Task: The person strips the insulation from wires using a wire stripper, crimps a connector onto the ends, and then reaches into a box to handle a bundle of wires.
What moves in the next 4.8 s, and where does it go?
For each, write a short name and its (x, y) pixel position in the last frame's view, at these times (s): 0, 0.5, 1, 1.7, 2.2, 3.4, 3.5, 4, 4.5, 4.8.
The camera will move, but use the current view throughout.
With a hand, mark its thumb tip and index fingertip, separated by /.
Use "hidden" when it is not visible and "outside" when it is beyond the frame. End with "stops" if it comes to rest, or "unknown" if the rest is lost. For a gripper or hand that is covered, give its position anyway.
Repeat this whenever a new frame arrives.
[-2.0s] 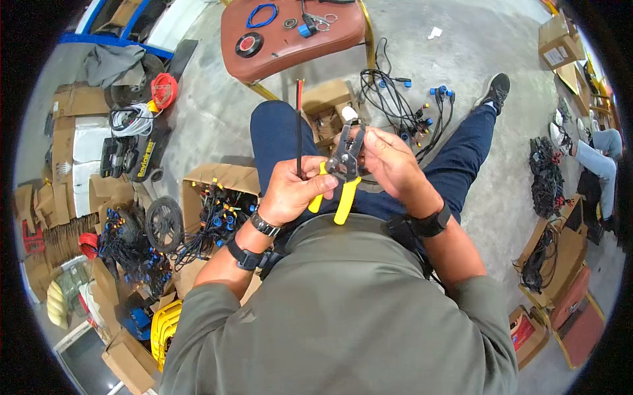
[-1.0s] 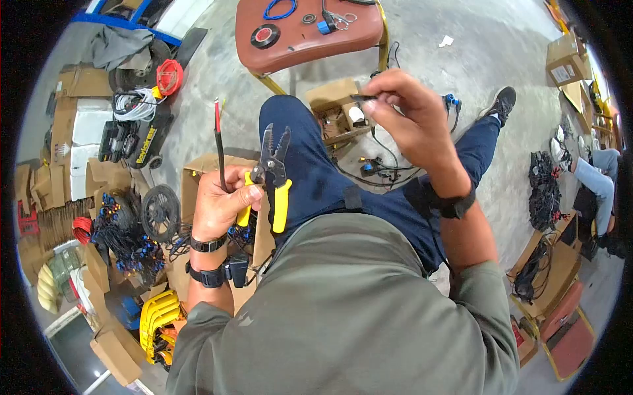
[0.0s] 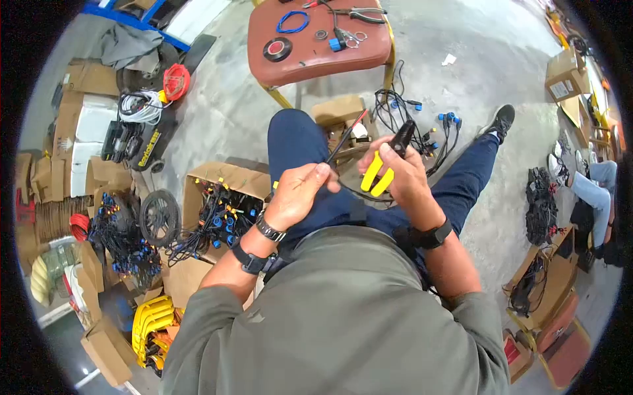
yellow-handled wire stripper: (390, 157) (399, 143) (395, 151) (395, 155) (370, 176) (377, 169) (383, 166) (399, 139) (327, 62) (310, 50)
black cable with red and yellow wires: (337, 148) (352, 169) (355, 167) (348, 165) (342, 164) (347, 165) (341, 159) (308, 136) (297, 136) (293, 137)
left hand: (325, 165)/(334, 181) (343, 185)/(348, 186) (353, 171)/(359, 176) (347, 171)/(348, 169) (343, 169)/(342, 168) (346, 170)/(346, 166) (342, 162)/(342, 159) (308, 139)/(310, 139) (299, 140)/(299, 143) (293, 141)/(296, 141)
right hand: (381, 148)/(370, 148) (379, 146)/(378, 145) (376, 159)/(374, 159) (375, 158)/(373, 154) (365, 179)/(366, 171) (361, 175)/(359, 178) (368, 167)/(365, 160) (387, 140)/(393, 117) (325, 68)/(323, 51) (305, 59)/(307, 43)

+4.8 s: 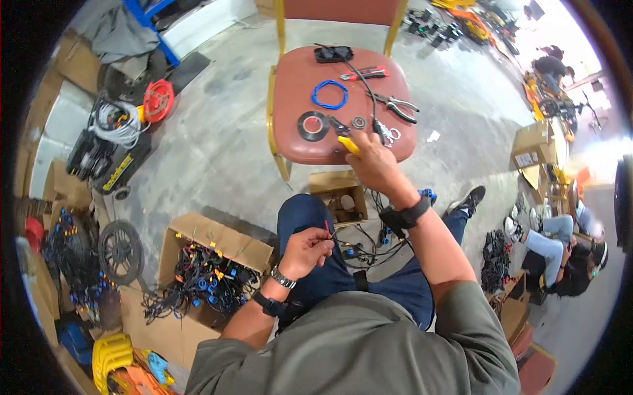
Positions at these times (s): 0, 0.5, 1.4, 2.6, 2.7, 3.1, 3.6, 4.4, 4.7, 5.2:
black cable with red and yellow wires: (329, 237) (328, 237) (330, 234) (391, 273) (396, 275) (398, 280) (394, 280) (387, 276) (386, 274) (386, 270)
left hand: (331, 242)/(331, 241) (328, 242)/(330, 240) (330, 237)/(331, 238) (385, 277)/(384, 270) (389, 279)/(390, 273) (395, 283)/(393, 279) (389, 282)/(387, 282) (381, 282)/(380, 277) (381, 279)/(380, 276) (380, 272)/(381, 271)
right hand: (351, 156)/(355, 137) (354, 155)/(353, 140) (397, 139)/(398, 134) (405, 280)/(400, 273) (407, 281)/(403, 275) (405, 281)/(405, 278) (404, 281)/(408, 280) (397, 276)/(401, 275) (396, 273)/(400, 272) (395, 275)/(394, 268)

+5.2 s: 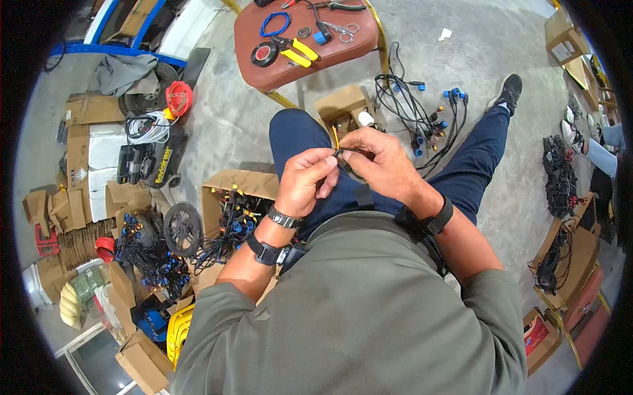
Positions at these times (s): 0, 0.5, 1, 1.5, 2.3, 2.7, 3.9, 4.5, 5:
left hand: (331, 157)/(339, 158) (337, 161)/(338, 158) (331, 162)/(335, 160) (331, 154)/(338, 154) (345, 165)/(342, 160) (338, 166)/(341, 161) (340, 168)/(343, 174) (333, 166)/(336, 169) (326, 167)/(336, 159)
right hand: (348, 157)/(346, 148) (344, 156)/(347, 156) (342, 161)/(344, 161) (342, 156)/(340, 154) (358, 167)/(361, 165) (347, 171)/(358, 168) (351, 162)/(352, 164) (347, 153)/(347, 160) (343, 153)/(345, 161)

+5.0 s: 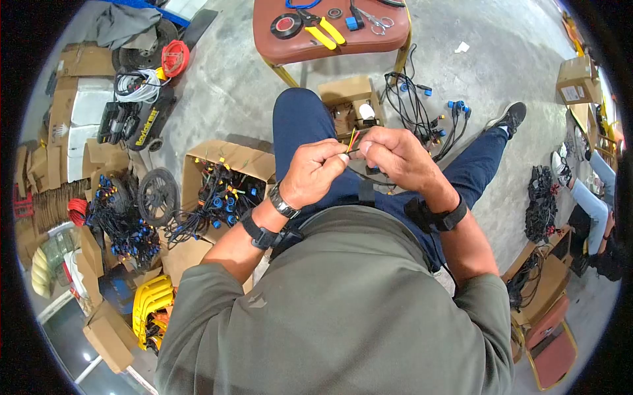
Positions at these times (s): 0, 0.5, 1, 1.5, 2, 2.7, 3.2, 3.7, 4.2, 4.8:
black cable with red and yellow wires: (348, 152) (349, 149) (334, 126) (315, 110) (316, 112) (358, 152) (357, 147) stops
small silver scissors: (377, 23) (377, 23) (377, 23) (375, 20) (397, 112) (385, 162) (383, 156) (380, 154) (381, 158) (381, 162)
left hand: (341, 159)/(352, 153) (348, 155)/(349, 156) (331, 128)/(340, 137) (313, 113)/(323, 113) (316, 119)/(323, 117) (357, 162)/(365, 152) (356, 157)/(364, 150) (358, 155)/(362, 146) (355, 159)/(359, 149) (352, 156)/(359, 151)
right hand: (366, 149)/(364, 157) (365, 149)/(364, 155) (382, 67)/(381, 64) (382, 24)/(386, 18) (393, 112)/(388, 104) (399, 179)/(402, 157) (397, 175)/(399, 152) (396, 172)/(400, 160) (392, 177)/(397, 167) (390, 180)/(394, 160)

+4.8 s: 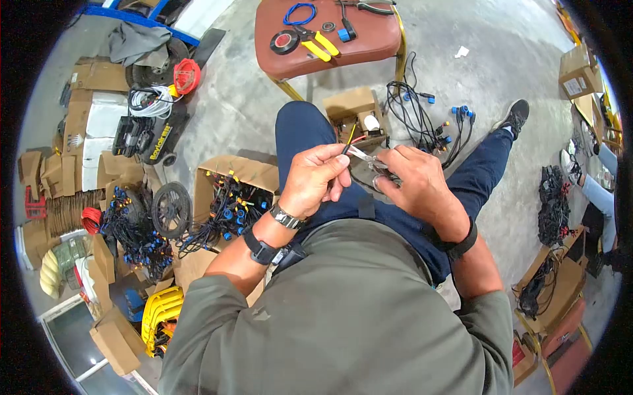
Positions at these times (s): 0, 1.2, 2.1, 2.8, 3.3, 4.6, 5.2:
black cable with red and yellow wires: (346, 149) (345, 147) (341, 148) (342, 150) (342, 150) (336, 146) (304, 111)
small silver scissors: (374, 163) (369, 166) (361, 169) (359, 172) (359, 174) (358, 161) (370, 77)
left hand: (344, 159)/(352, 154) (338, 153)/(341, 142) (340, 156)/(340, 142) (340, 158)/(341, 143) (340, 158)/(344, 144) (333, 152)/(334, 143) (301, 114)/(306, 119)
right hand: (384, 180)/(385, 160) (370, 185)/(375, 166) (368, 191)/(373, 172) (365, 197)/(369, 178) (363, 196)/(365, 179) (371, 178)/(372, 162) (373, 84)/(373, 73)

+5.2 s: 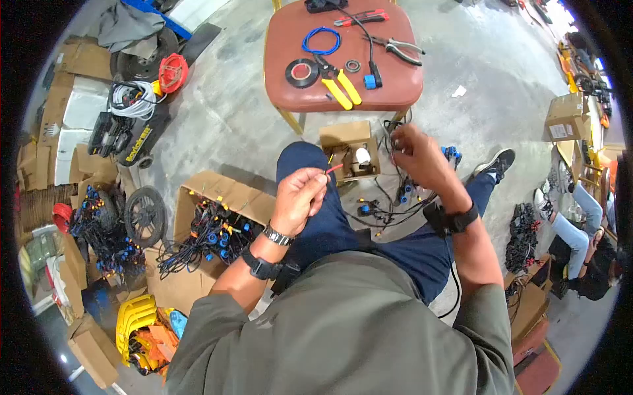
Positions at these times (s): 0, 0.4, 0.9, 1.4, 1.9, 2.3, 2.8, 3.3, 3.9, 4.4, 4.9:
black cable with red and yellow wires: (325, 173) (311, 168) (348, 198) (377, 219) (380, 252) (374, 241) (377, 248) (373, 241) (342, 213) (342, 195) (331, 189)
small silver scissors: (396, 145) (387, 74) stops
left hand: (322, 176)/(326, 181) (307, 168)/(312, 180) (344, 203)/(352, 198) (375, 224)/(377, 217) (376, 253)/(378, 248) (370, 245)/(369, 241) (375, 252)/(372, 251) (369, 247)/(369, 242) (345, 220)/(343, 218) (343, 201)/(342, 197) (328, 194)/(332, 190)
right hand: (398, 155)/(399, 142) (397, 80)/(396, 74) (371, 197)/(368, 206) (385, 237)/(382, 242) (392, 247)/(387, 246) (392, 233)/(384, 231) (392, 242)/(389, 244) (404, 235)/(397, 235) (391, 211)/(389, 207) (353, 136)/(351, 117) (342, 91)/(346, 75)

